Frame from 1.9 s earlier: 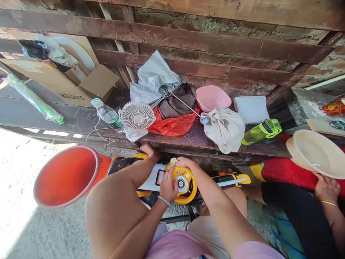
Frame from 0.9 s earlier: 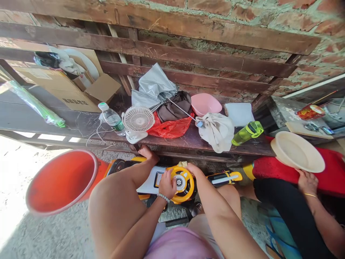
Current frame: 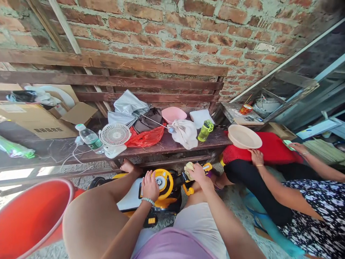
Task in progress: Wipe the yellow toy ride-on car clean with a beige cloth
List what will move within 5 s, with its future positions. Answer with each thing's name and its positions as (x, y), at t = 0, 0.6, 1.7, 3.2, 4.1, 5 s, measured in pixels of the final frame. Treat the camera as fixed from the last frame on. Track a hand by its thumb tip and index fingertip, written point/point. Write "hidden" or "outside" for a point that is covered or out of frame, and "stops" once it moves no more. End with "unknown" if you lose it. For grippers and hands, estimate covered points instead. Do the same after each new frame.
beige cloth: (189, 168) (199, 166) (197, 169) (200, 168) (193, 177) (196, 176)
left hand: (155, 182)/(156, 173) (163, 188)/(166, 177) stops
right hand: (188, 169)/(190, 169) (198, 166)/(200, 164) (196, 174)/(197, 170) (203, 167)/(203, 164) (190, 178)/(189, 174) (194, 175)/(193, 172)

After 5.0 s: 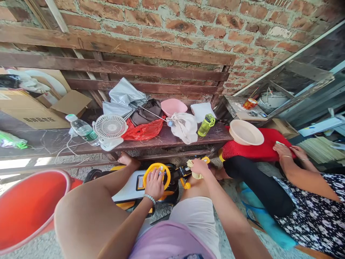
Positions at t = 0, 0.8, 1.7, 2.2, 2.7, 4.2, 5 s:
beige cloth: (194, 170) (197, 166) (188, 168) (192, 167) hidden (186, 177) (182, 164)
right hand: (191, 170)/(191, 167) (196, 163)/(196, 163) (189, 166)/(190, 164) (192, 163)/(193, 163) unknown

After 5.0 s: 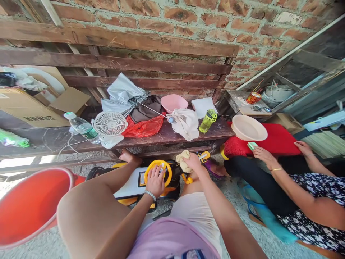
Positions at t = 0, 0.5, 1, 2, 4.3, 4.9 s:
beige cloth: (183, 160) (182, 162) (208, 165) hidden (200, 164) (197, 152)
right hand: (184, 159)/(185, 158) (181, 165)/(185, 160) (210, 161)/(212, 161) unknown

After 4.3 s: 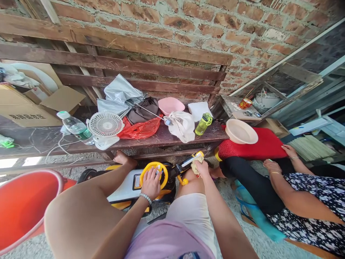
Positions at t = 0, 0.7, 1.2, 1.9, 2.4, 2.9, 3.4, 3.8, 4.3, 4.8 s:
beige cloth: (196, 166) (193, 154) (195, 161) (199, 172) (187, 172) (195, 176) (186, 173) (193, 177) (184, 179) (194, 187)
right hand: (194, 162)/(193, 162) (192, 156)/(192, 154) unknown

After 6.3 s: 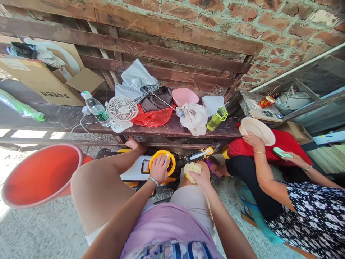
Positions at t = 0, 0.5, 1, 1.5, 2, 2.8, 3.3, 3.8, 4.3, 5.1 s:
beige cloth: (192, 171) (192, 166) (188, 155) (193, 153) (190, 156) (195, 157) (189, 154) (193, 151) (191, 156) (197, 159)
right hand: (189, 172)/(189, 168) (191, 169)/(191, 166) (187, 158)/(188, 154) (191, 155)/(193, 151) (188, 161)/(188, 156) (193, 160)/(195, 155) (186, 154)/(188, 152) (192, 156)/(193, 151) (189, 158)/(191, 153) (194, 163)/(196, 159)

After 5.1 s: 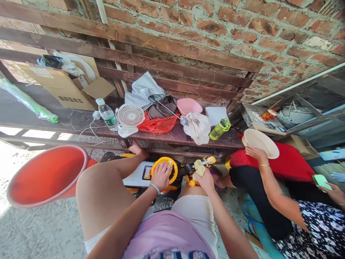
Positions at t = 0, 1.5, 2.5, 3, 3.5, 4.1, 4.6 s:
beige cloth: (199, 168) (210, 160) (207, 158) (200, 161) (207, 158) stops
right hand: (197, 171)/(198, 167) (209, 159)/(214, 158) (205, 159)/(209, 159) (196, 162)/(201, 160) (204, 158)/(210, 158) (200, 159)/(206, 159) (200, 159)/(205, 160)

